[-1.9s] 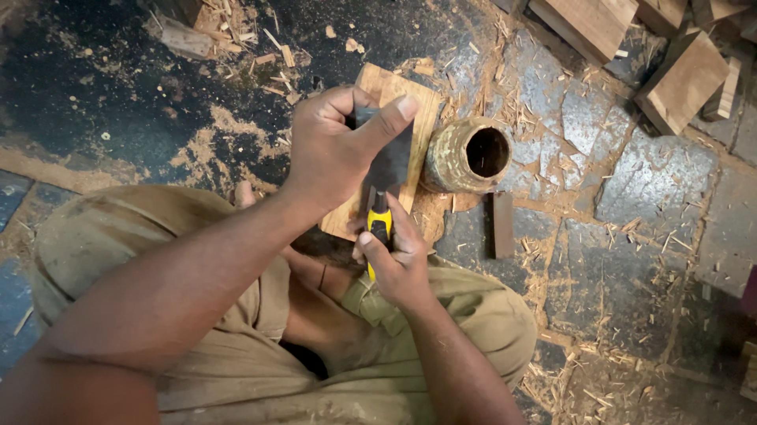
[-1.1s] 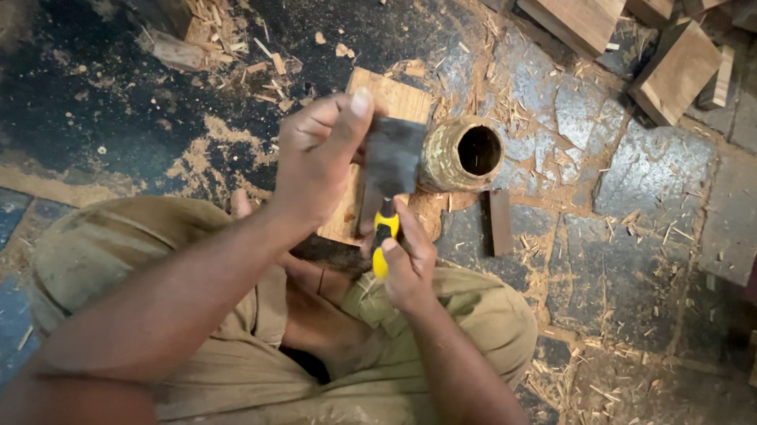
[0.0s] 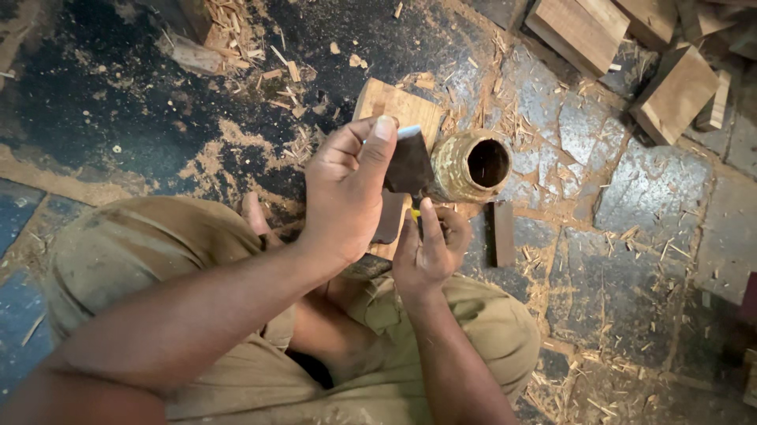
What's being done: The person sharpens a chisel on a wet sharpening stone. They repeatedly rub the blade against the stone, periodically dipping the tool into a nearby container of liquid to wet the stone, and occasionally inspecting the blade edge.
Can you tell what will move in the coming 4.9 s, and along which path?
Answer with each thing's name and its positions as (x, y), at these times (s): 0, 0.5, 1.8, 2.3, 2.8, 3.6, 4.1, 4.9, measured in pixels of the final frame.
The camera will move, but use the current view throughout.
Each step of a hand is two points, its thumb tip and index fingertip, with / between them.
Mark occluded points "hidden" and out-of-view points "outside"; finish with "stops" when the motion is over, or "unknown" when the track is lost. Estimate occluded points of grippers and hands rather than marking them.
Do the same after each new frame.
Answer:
wide chisel with yellow and black handle: (413, 196) (412, 200) (421, 197) (423, 198) (413, 205) (392, 213) (539, 213) (576, 231)
wet brown sharpening stone: (389, 214) (389, 214) (389, 214) (389, 214) (389, 214) (389, 214) (406, 207) (415, 219)
left hand: (381, 128)/(398, 132) (402, 133)/(394, 143) (420, 172)/(439, 116) (423, 170)/(437, 121) (424, 153)/(414, 95) (413, 134)/(410, 148) (416, 246)/(374, 198) (389, 232)/(380, 207)
right hand: (410, 217)/(428, 200) (411, 222)/(422, 204) (412, 222)/(429, 202) (412, 221)/(432, 200) (408, 239)/(408, 199) (399, 255)/(391, 216) (500, 236)/(526, 204) (546, 249)/(573, 216)

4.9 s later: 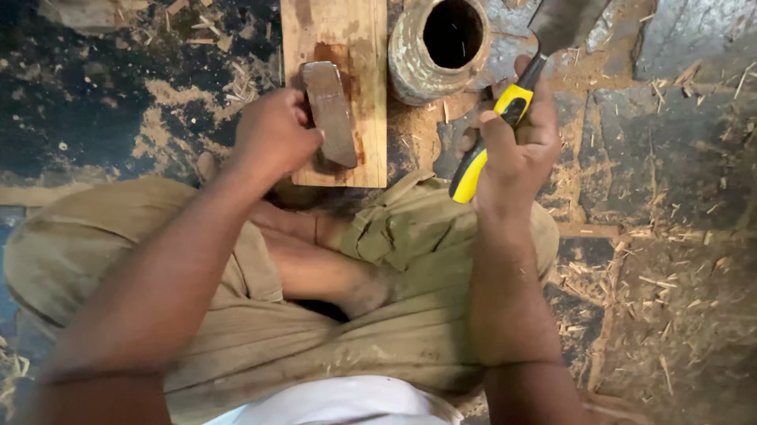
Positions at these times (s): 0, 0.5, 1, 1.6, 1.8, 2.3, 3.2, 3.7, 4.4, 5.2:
wide chisel with yellow and black handle: (529, 77) (516, 80) (429, 74) (492, 111) (432, 163) (367, 220) (352, 211) (355, 221) (346, 173) (348, 233)
wet brown sharpening stone: (330, 114) (305, 119) (281, 91) stops
left hand: (323, 138)/(309, 110) (341, 134)/(282, 70) (260, 77)/(211, 28) (222, 86)/(184, 40) (251, 131)/(225, 109) (341, 223)/(356, 176) (355, 198)/(376, 161) (361, 210)/(380, 164) (353, 170)/(370, 123) (353, 209)/(365, 169)
right hand: (491, 112)/(525, 57) (540, 132)/(547, 88) (455, 67)/(464, 68) (544, 148)/(530, 159) (450, 207)/(451, 194) (388, 264)/(384, 245) (352, 238)/(363, 205) (353, 245)/(363, 209) (351, 203)/(363, 173) (343, 249)/(352, 213)

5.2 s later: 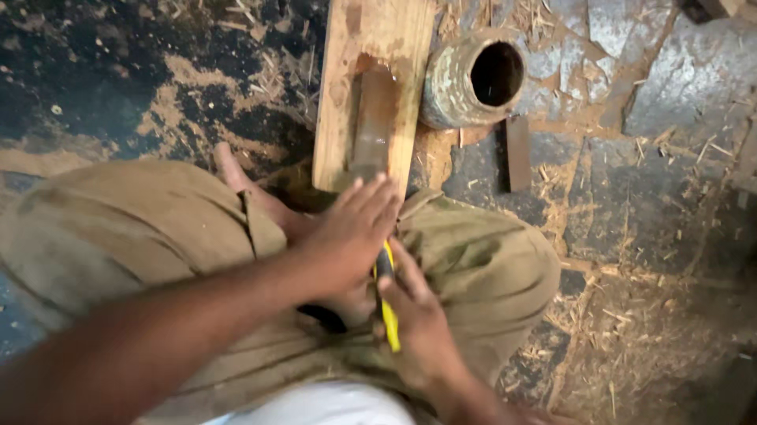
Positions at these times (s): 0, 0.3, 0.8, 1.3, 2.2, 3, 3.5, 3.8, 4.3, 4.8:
wide chisel with yellow and black handle: (380, 250) (390, 175) (431, 184) (414, 200) (408, 162) (387, 173) (393, 172) (376, 245) (379, 229) (372, 225)
left hand: (385, 224)/(402, 186) (384, 165)/(403, 119) (409, 193)/(431, 149) (403, 194)/(409, 168) (403, 156)/(411, 128) (392, 162)/(400, 145) (393, 177)/(399, 151) (388, 222)/(398, 196) (391, 206)/(415, 173) (369, 210)/(372, 198)
right hand: (382, 270)/(386, 230) (396, 208)/(396, 171) (462, 213)/(452, 183) (432, 229)/(421, 226) (423, 193)/(419, 161) (388, 190)/(393, 154) (397, 192)/(401, 157) (379, 259)/(387, 219) (373, 240)/(379, 200) (375, 246)/(378, 208)

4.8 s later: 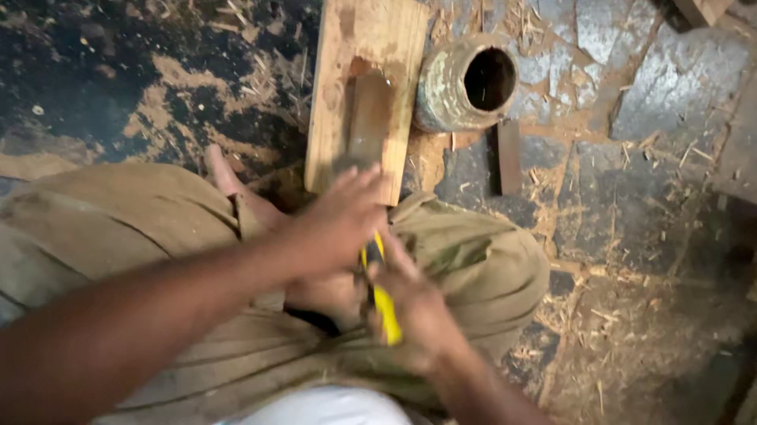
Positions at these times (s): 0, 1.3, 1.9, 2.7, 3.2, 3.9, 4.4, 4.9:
wide chisel with yellow and black handle: (370, 242) (389, 220) (394, 264) (401, 192) (393, 201) (375, 217) (366, 200) (361, 206)
left hand: (367, 226)/(370, 214) (389, 211)/(397, 196) (405, 237)/(409, 217) (411, 191)/(433, 141) (403, 189)/(406, 179) (381, 208)/(379, 200) (377, 197)/(383, 181) (379, 200)/(386, 189)
right hand: (376, 265)/(377, 225) (394, 245)/(398, 207) (397, 287)/(404, 245) (409, 212)/(409, 172) (399, 221)/(405, 184) (380, 242)/(385, 206) (372, 223)/(374, 191) (360, 230)/(360, 206)

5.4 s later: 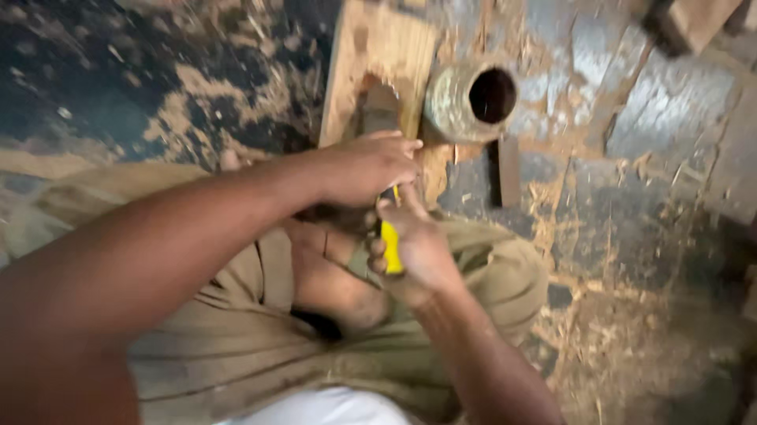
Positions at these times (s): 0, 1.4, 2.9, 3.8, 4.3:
wide chisel with yellow and black handle: (388, 189) (403, 222) (407, 205) (390, 241) (387, 234)
left hand: (393, 202)/(398, 189) (416, 212)/(412, 221) (409, 212)/(416, 208) (402, 237)/(404, 236) (405, 230)/(398, 228)
right hand: (386, 206)/(386, 179) (412, 230)/(402, 222) (411, 219)/(408, 199) (396, 253)/(389, 237) (391, 241)/(387, 221)

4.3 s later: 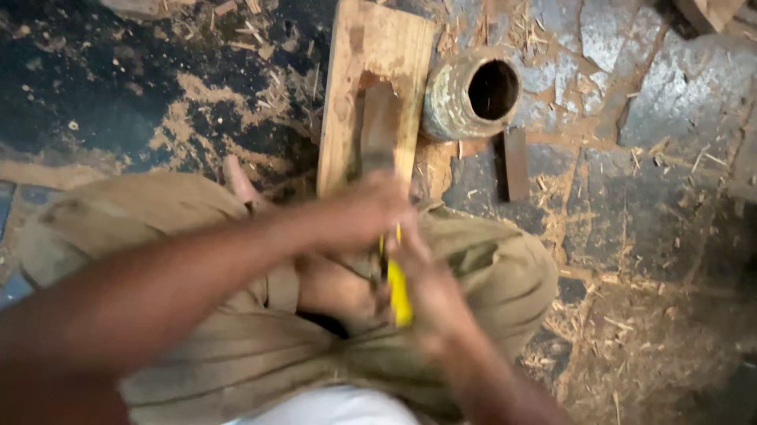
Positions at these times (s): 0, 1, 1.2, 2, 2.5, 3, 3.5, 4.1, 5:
wide chisel with yellow and black handle: (389, 234) (380, 199) (387, 182) (574, 152) (499, 109) (577, 135) (451, 201) (414, 169) (381, 182)
left hand: (408, 228)/(401, 227) (394, 196)/(392, 196) (393, 191)/(404, 180) (342, 132)/(333, 90) (326, 99)/(313, 84) (314, 95)/(305, 81) (311, 78)/(307, 72) (372, 116)/(364, 89) (366, 87)/(363, 112)
right hand: (392, 240)/(388, 221) (384, 214)/(379, 193) (390, 187)/(384, 176) (602, 229)/(608, 192) (531, 122)/(536, 118) (633, 160)/(609, 158) (478, 258)/(492, 220) (416, 226)/(419, 197) (398, 236)/(399, 208)

